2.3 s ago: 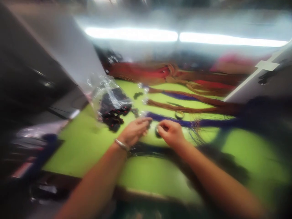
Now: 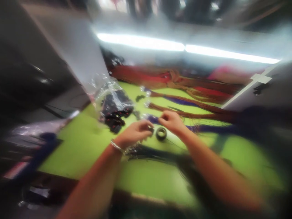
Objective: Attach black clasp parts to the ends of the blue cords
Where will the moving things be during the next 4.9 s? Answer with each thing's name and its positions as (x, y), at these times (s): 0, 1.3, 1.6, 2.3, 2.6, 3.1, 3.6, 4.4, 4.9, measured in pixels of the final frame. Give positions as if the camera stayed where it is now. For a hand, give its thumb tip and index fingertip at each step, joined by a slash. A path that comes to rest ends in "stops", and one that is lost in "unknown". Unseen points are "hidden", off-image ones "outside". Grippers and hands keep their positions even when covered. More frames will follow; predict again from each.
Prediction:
small black clasp: (151, 128) (159, 130) (159, 129) (159, 130) (159, 128) (155, 127) stops
thin blue cord: (176, 127) (176, 139) (177, 139) (177, 141) (177, 138) hidden hidden hidden hidden
thin brown cord: hidden hidden hidden hidden hidden (176, 113) (175, 113) (185, 117) (180, 124)
left hand: (152, 135)/(154, 130) (160, 134)/(158, 129) (160, 133)/(156, 127) (161, 135)/(158, 130) (160, 130)/(157, 125) (157, 128)/(155, 124) (155, 127)/(153, 123) (154, 127)/(152, 123) (156, 127)/(154, 123)
right hand: (160, 120)/(160, 122) (163, 132)/(163, 138) (162, 130)/(163, 134) (162, 132)/(163, 135) (163, 123)/(163, 128) (164, 110)/(165, 111) (161, 109)/(163, 109) (168, 104)/(166, 105) (159, 117)/(156, 118)

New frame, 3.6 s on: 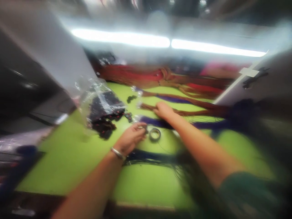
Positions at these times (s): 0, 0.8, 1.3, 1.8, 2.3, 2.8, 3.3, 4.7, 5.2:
small black clasp: (145, 128) (144, 128) (145, 127) (147, 129) (149, 129) (152, 130) (150, 129) (126, 118) (99, 111)
thin brown cord: (169, 112) (178, 115) (172, 125) (171, 136) (171, 137) (172, 137) (172, 137) (181, 133) hidden
left hand: (147, 130)/(146, 125) (146, 129)/(145, 125) (148, 130)/(146, 125) (148, 131)/(147, 125) (151, 133)/(149, 127) (152, 135)/(151, 129) (151, 132)/(149, 127) (124, 117)/(124, 116) (97, 111)/(97, 110)
right hand: (154, 109)/(156, 109) (160, 103)/(159, 105) (151, 118)/(147, 120) (156, 130)/(153, 133) (156, 131)/(157, 136) (155, 131)/(157, 136) (155, 128)/(155, 131) (219, 146)/(210, 139) (134, 148)/(136, 149)

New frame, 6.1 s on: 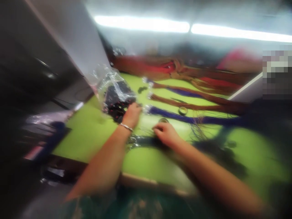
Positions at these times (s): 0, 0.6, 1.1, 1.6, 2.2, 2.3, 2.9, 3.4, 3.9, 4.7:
small black clasp: hidden (139, 108) (139, 111) (147, 112) (155, 118) (155, 118) (158, 118) (157, 119) (149, 122) (152, 119)
thin dark cord: (167, 136) (169, 130) (169, 128) (176, 129) (174, 129) (174, 130) (174, 130) (175, 129) (174, 126) (176, 137)
left hand: (141, 111)/(143, 110) (138, 113)/(143, 108) (140, 116)/(142, 113) (147, 114)/(147, 111) (156, 116)/(159, 115) (156, 117)/(159, 115) (159, 120)/(160, 115) (158, 119)/(158, 115) (151, 127)/(154, 124) (151, 124)/(156, 117)
right hand: (155, 130)/(151, 129) (158, 125)/(155, 126) (157, 122)/(154, 126) (162, 122)/(162, 126) (160, 121)/(163, 127) (160, 121)/(163, 127) (161, 123)/(162, 128) (162, 122)/(163, 127) (161, 121)/(161, 126) (165, 106)/(164, 108)

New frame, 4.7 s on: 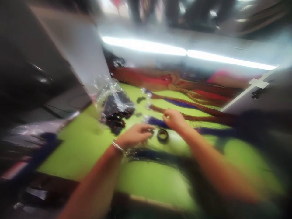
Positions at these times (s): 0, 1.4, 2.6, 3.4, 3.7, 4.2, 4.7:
small black clasp: (151, 130) (157, 131) (159, 131) (157, 128) stops
thin dark cord: (176, 149) hidden hidden hidden (165, 147) stops
thin blue cord: (177, 125) (175, 142) (176, 141) hidden hidden hidden hidden
left hand: (151, 135)/(155, 129) (158, 132)/(158, 127) (160, 132)/(158, 128) stops
right hand: (164, 117)/(163, 118) (162, 132)/(163, 135) (163, 132)/(163, 134) (169, 116)/(170, 121) (162, 111)/(163, 112) (163, 108)/(163, 110) (158, 105)/(159, 108)

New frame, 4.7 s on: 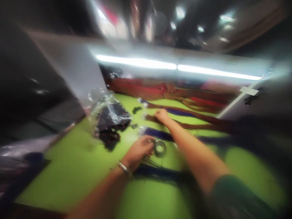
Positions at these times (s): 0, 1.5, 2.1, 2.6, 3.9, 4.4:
small black clasp: (153, 143) (157, 144) (158, 144) (158, 144) (141, 133) (103, 127)
thin brown cord: (169, 120) (179, 153) (179, 155) (179, 152) (191, 149) hidden
left hand: (156, 144)/(154, 141) (156, 146)/(156, 141) (158, 148)/(158, 142) (158, 147)/(157, 142) (139, 132)/(141, 131) (106, 122)/(106, 124)
right hand: (154, 115)/(156, 118) (164, 144)/(163, 149) stops

